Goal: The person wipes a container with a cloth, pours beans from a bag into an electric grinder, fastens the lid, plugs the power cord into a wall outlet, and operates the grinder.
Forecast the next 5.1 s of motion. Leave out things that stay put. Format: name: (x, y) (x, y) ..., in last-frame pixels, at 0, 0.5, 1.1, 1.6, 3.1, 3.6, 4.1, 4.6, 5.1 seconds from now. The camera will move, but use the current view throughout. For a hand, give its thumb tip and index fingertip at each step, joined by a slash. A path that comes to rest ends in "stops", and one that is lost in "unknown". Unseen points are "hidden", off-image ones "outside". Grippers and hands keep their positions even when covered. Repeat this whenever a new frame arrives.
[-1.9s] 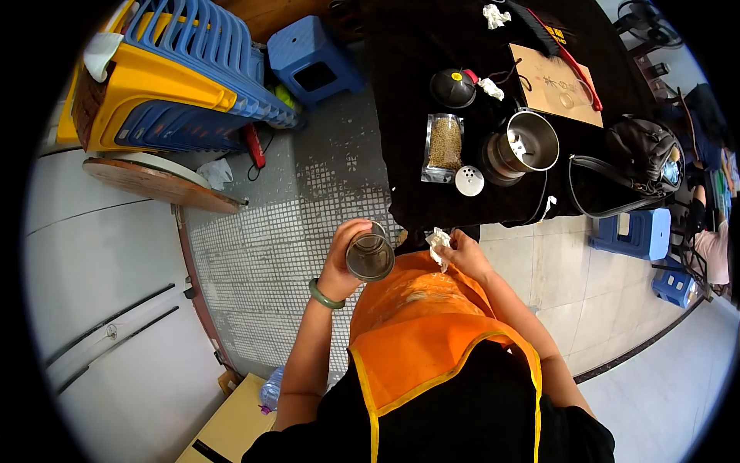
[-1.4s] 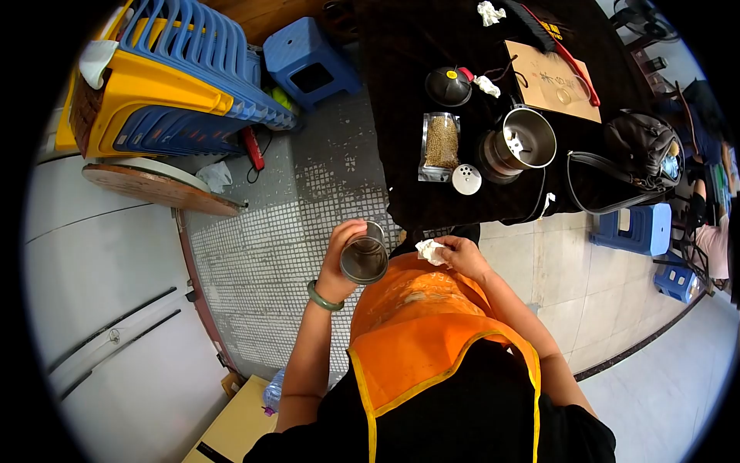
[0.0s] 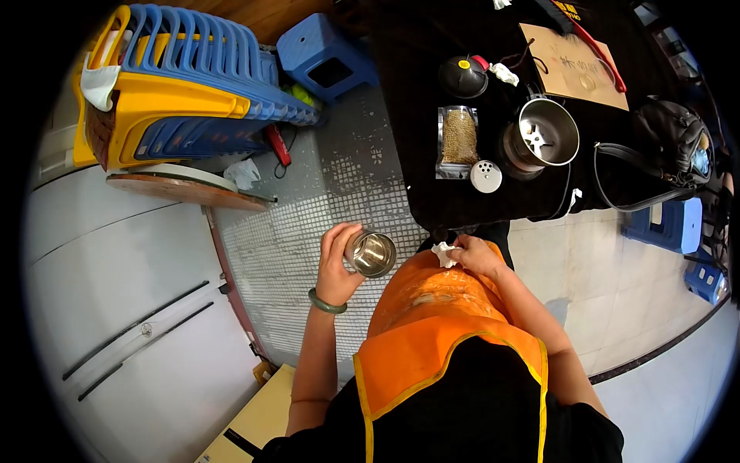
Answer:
stainless steel shaker container: (372, 253) (368, 248) (366, 252) (367, 263) (379, 248) (375, 259) (372, 257) (395, 271) (406, 270)
crumpled white tissue: (444, 253) (455, 250) (462, 249) (460, 250) (432, 173) (414, 180) (399, 132) (445, 111) (435, 98)
perforated metal shaker lid: (486, 176) (486, 176) (486, 176) (486, 176) (486, 176) (486, 176) (486, 176) (486, 176) (470, 173)
left hand: (373, 264)/(360, 225) (378, 266)/(361, 225) (386, 269)/(369, 227) (386, 274)/(367, 234) (395, 260)/(371, 231) (386, 265)/(368, 245) (390, 266)/(355, 249) (412, 274)/(384, 270) (426, 279)/(393, 269)
right hand: (449, 252)/(454, 250) (461, 248)/(464, 247) (470, 248)/(472, 244) (467, 247)/(471, 245) (442, 175)/(441, 180) (418, 182)/(420, 185) (400, 134)/(401, 135) (444, 109)/(451, 113) (478, 200)/(457, 178)

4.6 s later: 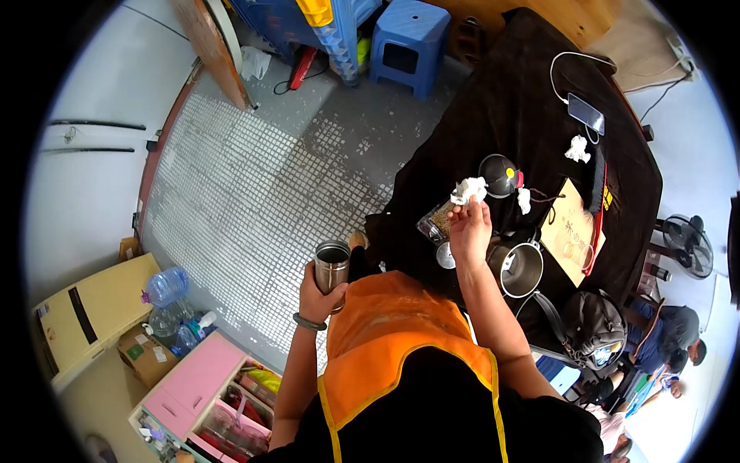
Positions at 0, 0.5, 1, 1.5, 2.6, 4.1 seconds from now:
stainless steel shaker container: (332, 270) (343, 276) (344, 324) (294, 404) (216, 445) outside
crumpled white tissue: (468, 191) (471, 175) stops
perforated metal shaker lid: (446, 256) (441, 242) (347, 287) (269, 387) (201, 444) outside
left hand: (345, 284)/(322, 261) (355, 296)/(331, 267) (341, 331)/(349, 304) (280, 406)/(296, 389) (211, 449)/(212, 437) outside
right hand: (475, 196)/(475, 201) (434, 268)/(436, 244) (344, 311)/(322, 287) (261, 402)/(256, 401) (203, 453)/(205, 450) (147, 455)/(143, 451)

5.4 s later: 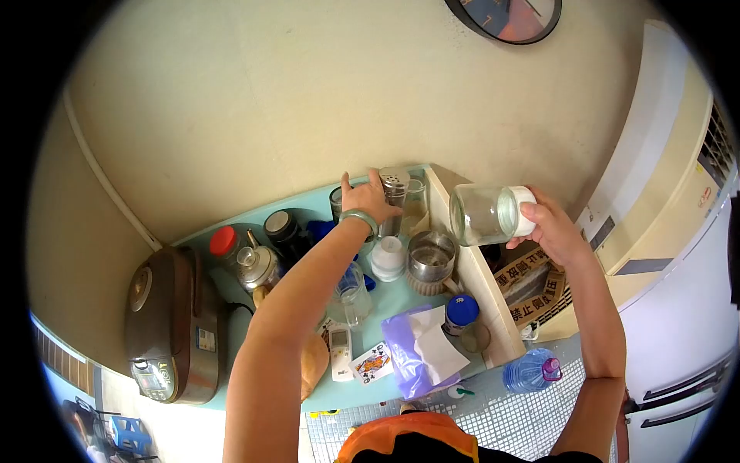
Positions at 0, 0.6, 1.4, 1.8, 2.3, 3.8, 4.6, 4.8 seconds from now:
perforated metal shaker lid: (393, 179) (397, 195) (397, 195) hidden hidden hidden hidden hidden
clear glass jar: (482, 214) (434, 216) outside hidden hidden hidden hidden hidden
white jar lid: (521, 211) (473, 207) outside hidden hidden hidden hidden hidden
left hand: (400, 214)/(372, 182) (417, 229)/(395, 168) outside unknown
right hand: (521, 201)/(505, 197) (469, 201)/(462, 190) outside unknown

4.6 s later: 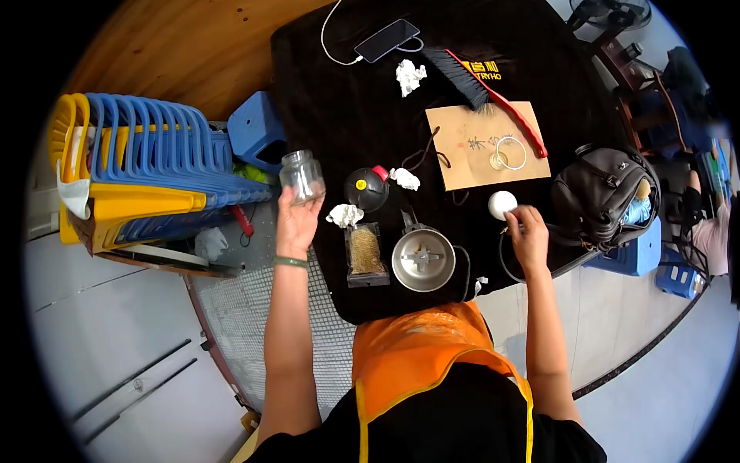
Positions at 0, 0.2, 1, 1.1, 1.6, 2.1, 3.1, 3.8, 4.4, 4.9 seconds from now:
clear glass jar: (302, 177) (313, 147) (336, 139) stops
clear plastic bag of beans: (365, 253) (365, 253) (361, 247) (359, 246) (353, 265) (356, 268) (362, 277) (365, 285) (392, 314) (407, 327)
left hand: (285, 187)/(302, 177) (320, 159)/(304, 145) (353, 284)/(354, 266) (349, 285)/(351, 270) (352, 278)/(346, 281) (355, 276)/(351, 281) (368, 295)/(359, 297) (349, 285)/(364, 276) (377, 331)/(385, 300) (390, 347)/(382, 331)
right hand: (508, 214)/(514, 219) (505, 253)/(508, 257) (369, 269)/(375, 275) (365, 268)/(368, 279) (342, 287)/(357, 279) (358, 290)/(366, 290) (368, 291)/(378, 290) (374, 294)/(381, 282) (384, 329)/(396, 297) (392, 347)/(413, 309)

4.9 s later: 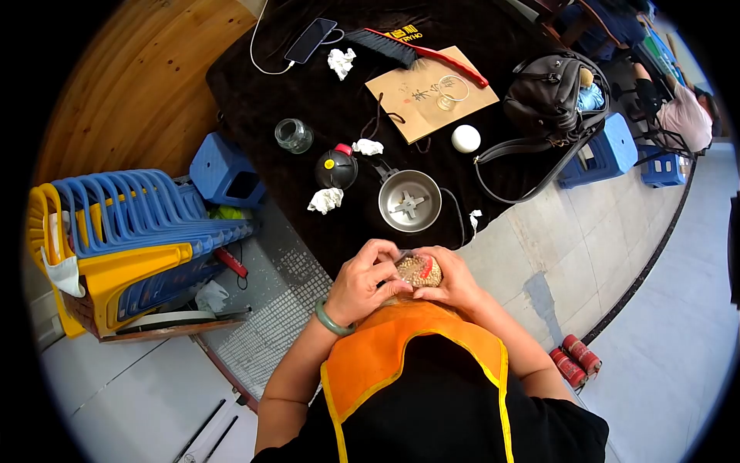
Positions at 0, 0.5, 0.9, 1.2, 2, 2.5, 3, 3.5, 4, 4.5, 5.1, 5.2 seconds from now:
clear plastic bag of beans: (417, 270) (435, 255) (443, 245) (452, 223) (444, 211) (441, 210) (442, 213) (442, 214) (443, 212) (445, 213) (449, 216) (456, 216)
left hand: (408, 291)/(394, 277) (422, 276)/(412, 266) (429, 271)/(420, 261) (422, 251)/(408, 214) (387, 243)/(377, 216) (385, 243)/(376, 221) (385, 245)/(377, 224) (386, 248)/(380, 227) (386, 249)/(379, 230) (387, 250)/(379, 231) (391, 253)/(383, 235) (392, 254)/(384, 236)
right hand: (411, 298)/(417, 251) (432, 281)/(439, 242) (440, 271)/(447, 232) (450, 243)/(460, 205) (456, 232)/(463, 199) (454, 233)/(464, 202) (454, 237)/(464, 204) (457, 240)/(466, 206) (455, 240)/(467, 204) (455, 241)/(463, 204) (450, 238)/(457, 204) (448, 237)/(457, 204)

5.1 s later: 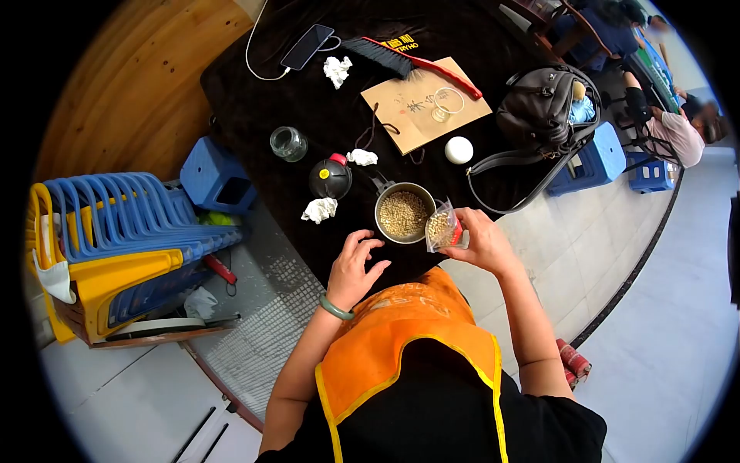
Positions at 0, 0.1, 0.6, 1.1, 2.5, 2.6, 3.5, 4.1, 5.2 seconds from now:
clear plastic bag of beans: (444, 228) (451, 227) (463, 183) (468, 193) (408, 216) (408, 216) (409, 216) (433, 200) (441, 152)
steel electric grinder: (405, 213) (405, 213) (405, 213) (405, 215) (378, 215) stops
left hand: (387, 264)/(379, 246) (387, 265)/(379, 247) (385, 245)/(364, 195) (394, 244)/(402, 178) (382, 241)/(349, 197) (385, 239)/(350, 198) (386, 239)/(349, 200) (385, 242)/(351, 200) (384, 255)/(353, 208)
right hand: (445, 249)/(452, 217) (443, 248)/(451, 216) (453, 201)/(462, 175) (466, 212)/(465, 178) (421, 232)/(422, 205) (421, 233)/(424, 205) (423, 233)/(426, 204) (432, 222)/(431, 195) (439, 205)/(440, 201)

